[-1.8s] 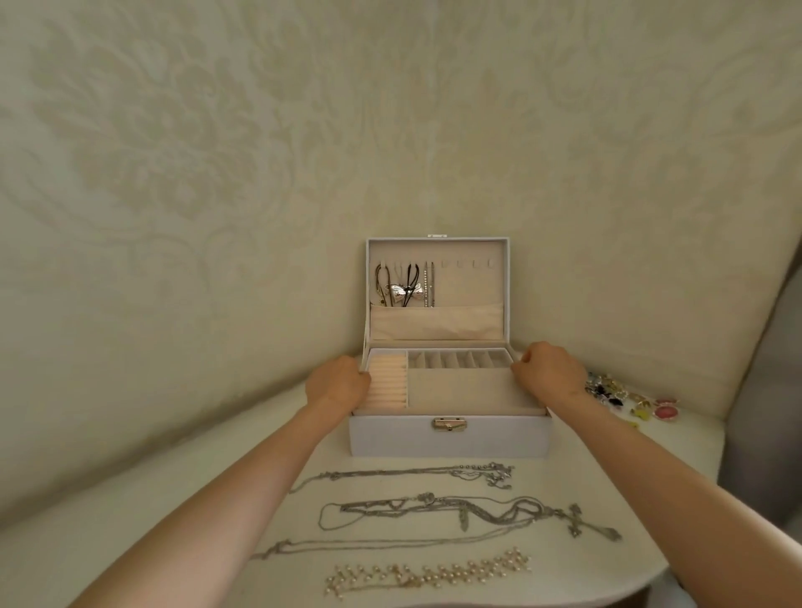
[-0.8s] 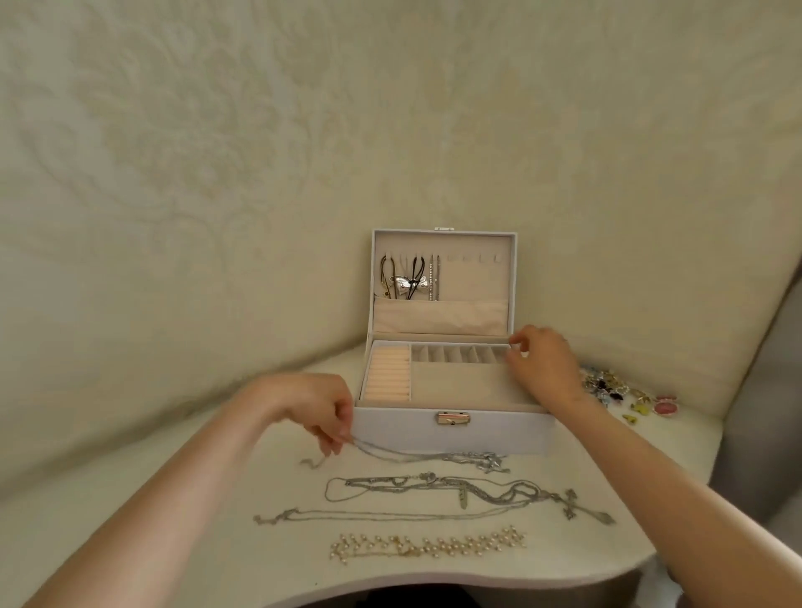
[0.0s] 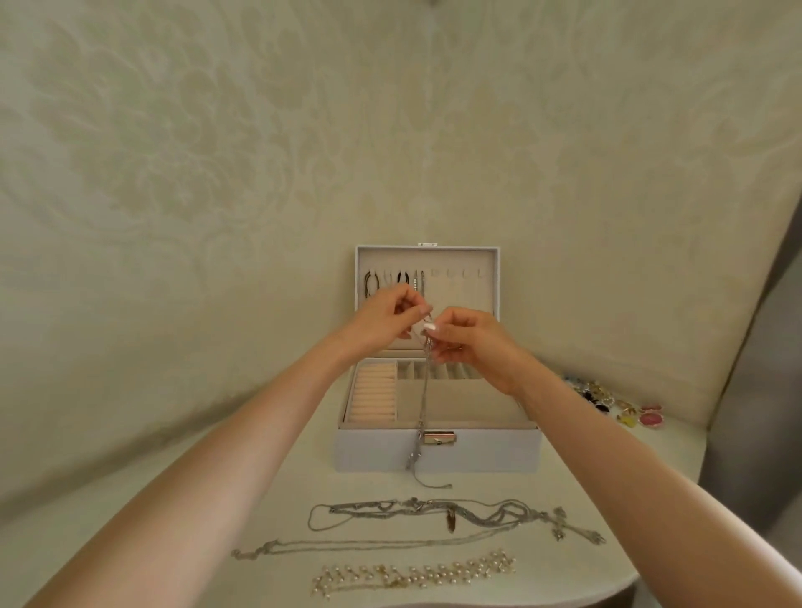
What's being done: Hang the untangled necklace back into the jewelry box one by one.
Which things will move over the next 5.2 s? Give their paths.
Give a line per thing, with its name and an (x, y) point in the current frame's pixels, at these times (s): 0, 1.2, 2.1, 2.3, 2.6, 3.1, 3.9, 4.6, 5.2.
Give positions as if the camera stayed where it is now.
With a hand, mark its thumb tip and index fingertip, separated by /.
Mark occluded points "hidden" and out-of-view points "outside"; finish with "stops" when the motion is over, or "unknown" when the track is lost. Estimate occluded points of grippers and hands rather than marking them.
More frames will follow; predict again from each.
silver necklace with pink charm: (424, 401) (428, 349) (446, 353) (452, 353) (443, 342) (428, 334) (436, 326) (439, 319) (419, 326)
left hand: (428, 307)/(426, 310) (414, 269)/(426, 273) (404, 320)/(402, 329) (408, 315)/(406, 325) (414, 333)/(411, 346) (435, 326)/(444, 340) (434, 309)/(429, 328) (418, 295)/(424, 304) (405, 291)/(413, 290)
right hand: (425, 333)/(429, 337) (445, 317)/(437, 320) (441, 274)/(429, 278) (438, 271)/(424, 272) (435, 265)/(423, 267) (421, 275)/(411, 257) (455, 267)/(444, 257) (474, 296)/(465, 308) (446, 339)/(441, 354)

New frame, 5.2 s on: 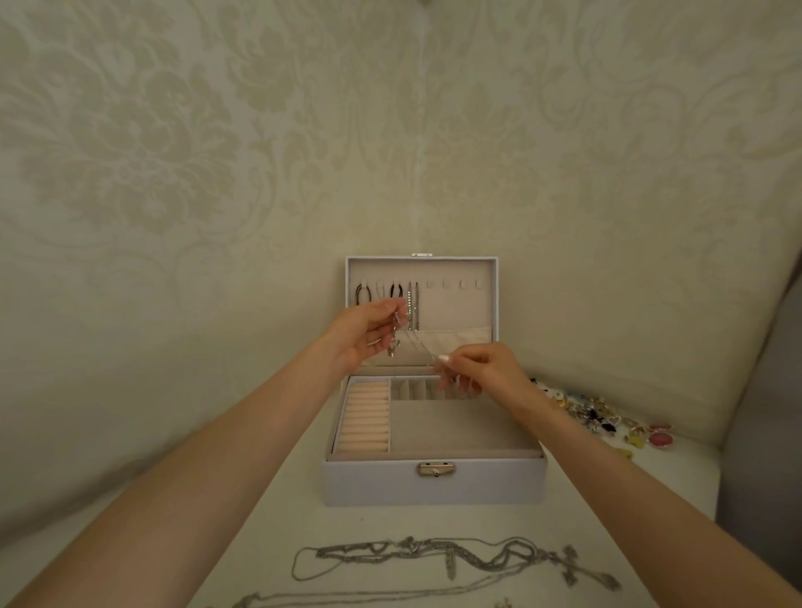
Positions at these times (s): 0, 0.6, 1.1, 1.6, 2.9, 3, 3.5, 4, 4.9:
silver necklace with pink charm: (414, 342) (425, 348) (421, 347) (425, 337) (434, 335) (436, 338) (429, 310) (433, 316) (436, 313)
left hand: (398, 306)/(407, 304) (412, 298)/(436, 304) (417, 323)/(429, 309) (427, 319)/(426, 318) (415, 279)/(414, 282) (417, 284)/(414, 288) (432, 312)/(418, 308) (422, 326)/(418, 328) (425, 347)/(442, 315)
right hand: (443, 358)/(438, 375) (417, 320)/(436, 311) (422, 325)/(422, 326) (430, 319)/(435, 321) (441, 286)/(446, 287) (439, 291)/(446, 293) (433, 316)/(430, 317) (436, 334)/(437, 336) (442, 355)/(453, 366)

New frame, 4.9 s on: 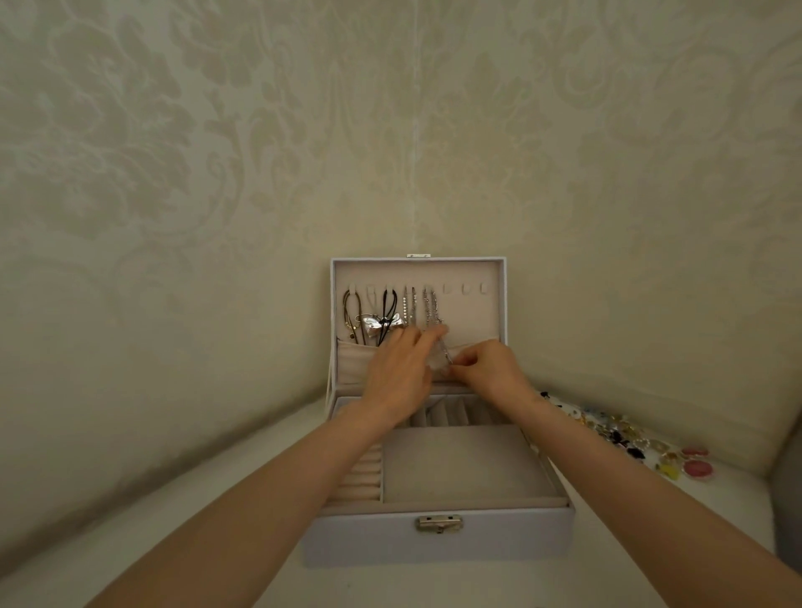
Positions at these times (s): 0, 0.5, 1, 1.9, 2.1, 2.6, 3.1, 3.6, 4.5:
silver chain with bar pendant: outside outside outside outside outside outside outside (439, 593) (442, 479)
left hand: (424, 361)/(443, 324) (425, 362)/(436, 336) (426, 364)/(433, 349) (425, 476)/(413, 471) (446, 512)/(420, 496) outside/(435, 597) (433, 589)/(427, 588) (431, 493)/(428, 478) (443, 369)/(442, 390)
right hand: (443, 369)/(456, 383) (466, 313)/(456, 312) (458, 335)/(450, 321) (427, 474)/(429, 465) (432, 493)/(435, 489) outside/(447, 591) outside (460, 477)/(469, 476) (453, 305)/(453, 331)

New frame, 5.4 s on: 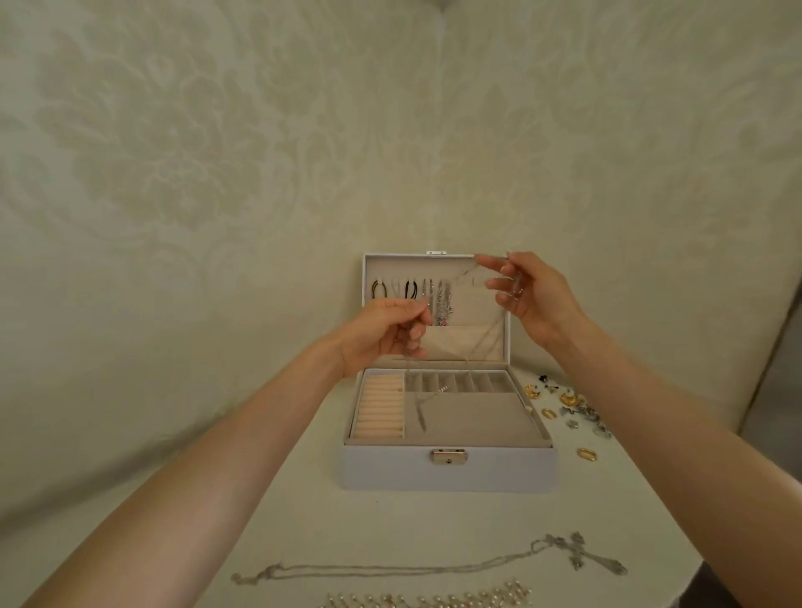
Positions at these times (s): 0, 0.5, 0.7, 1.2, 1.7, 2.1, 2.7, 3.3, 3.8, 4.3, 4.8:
silver chain with bar pendant: (455, 364) (456, 345) (462, 344) (469, 324) (472, 323) (470, 327) (462, 318) (467, 315) (471, 305) (463, 300) (451, 310)
left hand: (428, 305)/(433, 324) (447, 307)/(458, 321) (459, 305)/(461, 322) (461, 291)/(463, 300) (453, 266)/(445, 274) (453, 282)/(442, 285) (456, 329)/(457, 333) (447, 344)/(465, 320) (448, 343)/(458, 327) (453, 343)/(452, 335) (456, 342)/(456, 325)
right hand: (507, 257)/(508, 270) (483, 346)/(483, 349) (462, 328)/(447, 300) (467, 293)/(471, 294) (469, 269)/(478, 276) (465, 291)/(469, 299) (449, 319)/(453, 331) (475, 337)/(476, 346) (487, 319)/(493, 325) (476, 312)/(470, 307) (473, 327)/(473, 328)

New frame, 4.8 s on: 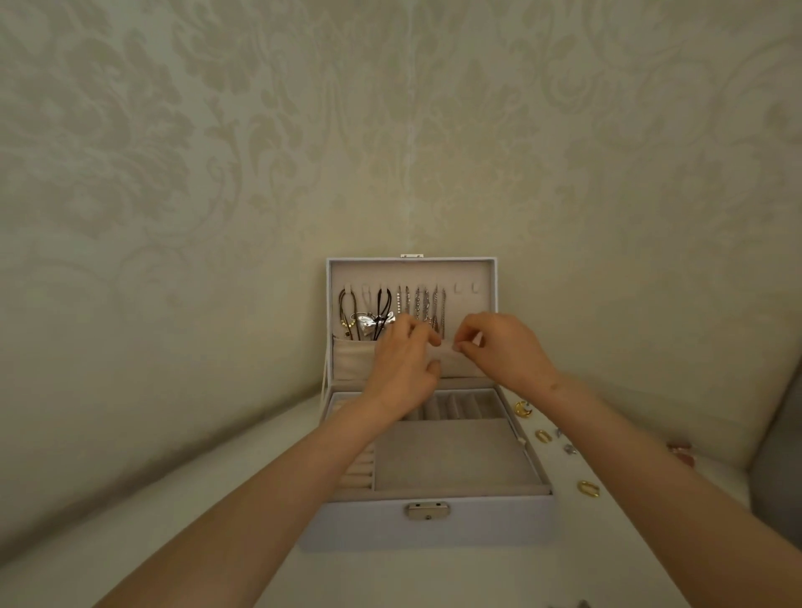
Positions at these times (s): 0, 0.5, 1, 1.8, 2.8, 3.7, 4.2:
silver cross necklace: hidden outside outside outside (496, 582) (444, 411) (452, 413)
left hand: (436, 361)/(437, 340) (428, 486)/(393, 468) (389, 536)/(364, 513) (554, 570)/(544, 562) (555, 503)/(556, 501) (396, 375)/(393, 382) (449, 422)/(454, 420)
right hand: (456, 342)/(456, 343) (439, 490)/(447, 474) (436, 542)/(434, 515) (573, 579)/(574, 556) (556, 495)/(551, 478) (461, 427)/(465, 434) (455, 402)/(458, 392)

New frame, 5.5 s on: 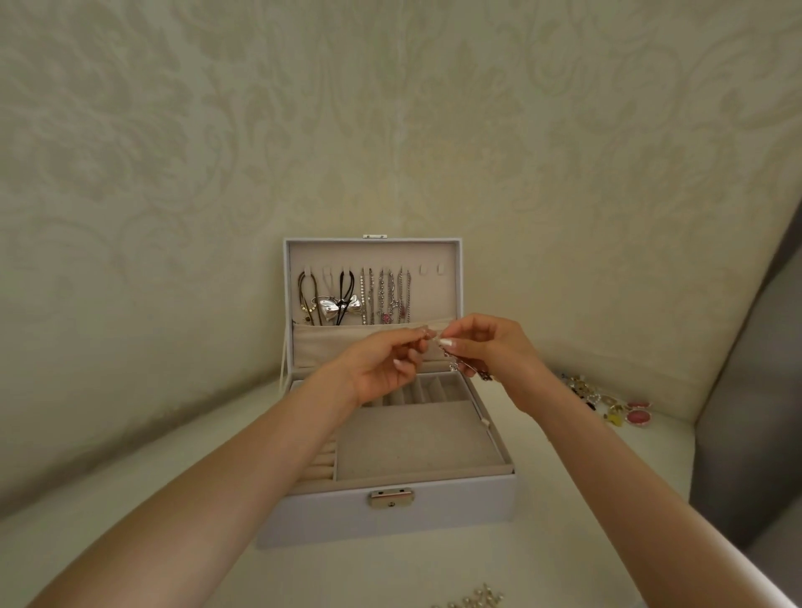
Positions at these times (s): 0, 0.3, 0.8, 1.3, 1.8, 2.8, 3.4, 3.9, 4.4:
silver cross necklace: (437, 347) (433, 365) (424, 346) (422, 307) (428, 309) (423, 313) (428, 316) (426, 313) (419, 313)
left hand: (428, 336)/(434, 337) (432, 338)/(431, 346) (435, 305)/(426, 316) (418, 268)/(416, 280) (410, 271)/(408, 279) (423, 337)/(404, 332) (422, 348)/(400, 326) (422, 341)/(417, 343) (405, 298)/(412, 301)
right hand: (441, 347)/(443, 341) (434, 363)/(434, 347) (426, 322)/(429, 316) (431, 269)/(434, 281) (438, 277)/(435, 281) (425, 317)/(432, 320) (434, 310)/(437, 322) (432, 312)/(436, 319) (414, 295)/(408, 310)

